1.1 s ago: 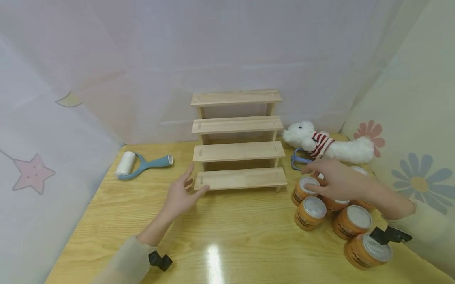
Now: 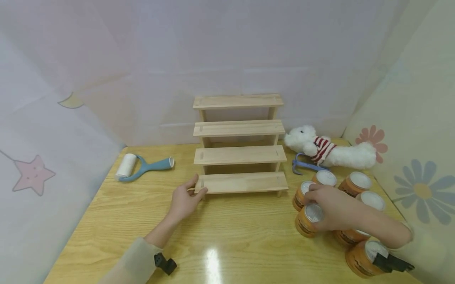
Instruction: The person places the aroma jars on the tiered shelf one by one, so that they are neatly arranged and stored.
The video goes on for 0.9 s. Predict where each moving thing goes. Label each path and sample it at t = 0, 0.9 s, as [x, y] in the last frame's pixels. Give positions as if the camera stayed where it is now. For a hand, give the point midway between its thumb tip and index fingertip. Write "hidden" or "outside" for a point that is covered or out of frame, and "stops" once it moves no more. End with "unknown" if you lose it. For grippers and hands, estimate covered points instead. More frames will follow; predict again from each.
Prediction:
orange aroma jar: [309, 220] [302, 166]
right hand: [300, 218] [302, 162]

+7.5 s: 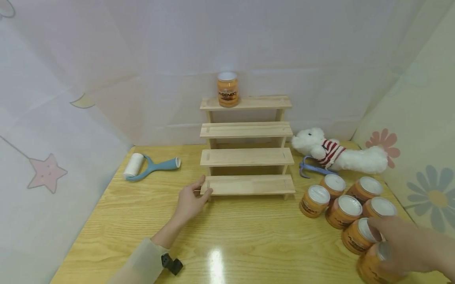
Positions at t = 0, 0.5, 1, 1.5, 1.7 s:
orange aroma jar: [377, 264] [361, 231] [345, 188] [330, 166] [321, 154]
right hand: [369, 252] [357, 224] [337, 185] [321, 160] [313, 146]

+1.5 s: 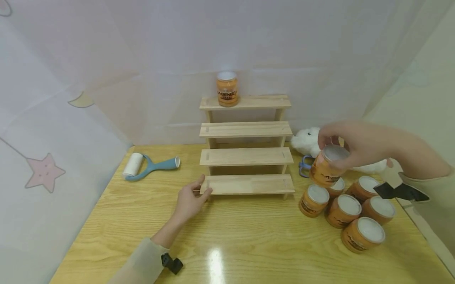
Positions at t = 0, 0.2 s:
orange aroma jar: [329, 166] [320, 153]
right hand: [321, 159] [312, 145]

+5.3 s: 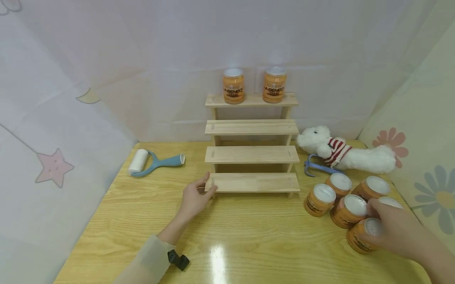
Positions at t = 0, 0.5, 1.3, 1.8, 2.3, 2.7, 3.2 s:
orange aroma jar: [365, 235] [365, 234] [361, 221] [369, 191] [339, 154] [315, 136] [281, 121]
right hand: [357, 230] [358, 227] [352, 213] [358, 179] [331, 143] [305, 123] [277, 107]

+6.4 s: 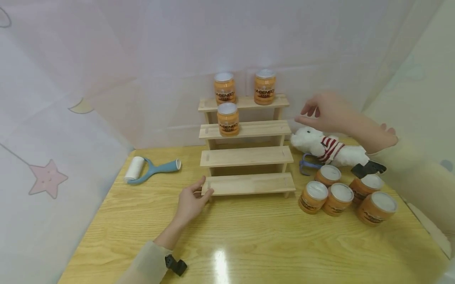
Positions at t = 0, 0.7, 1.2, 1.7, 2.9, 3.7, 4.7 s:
orange aroma jar: [377, 209] [377, 209] [377, 209] [375, 210] [373, 190] [332, 150] [285, 121]

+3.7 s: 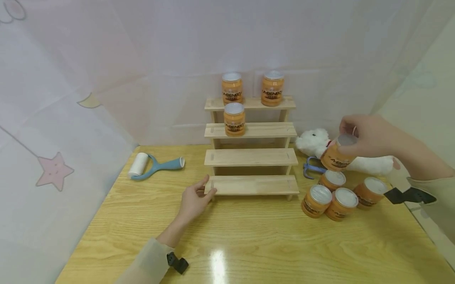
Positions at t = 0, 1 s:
orange aroma jar: [339, 154] [293, 123]
right hand: [337, 143] [292, 111]

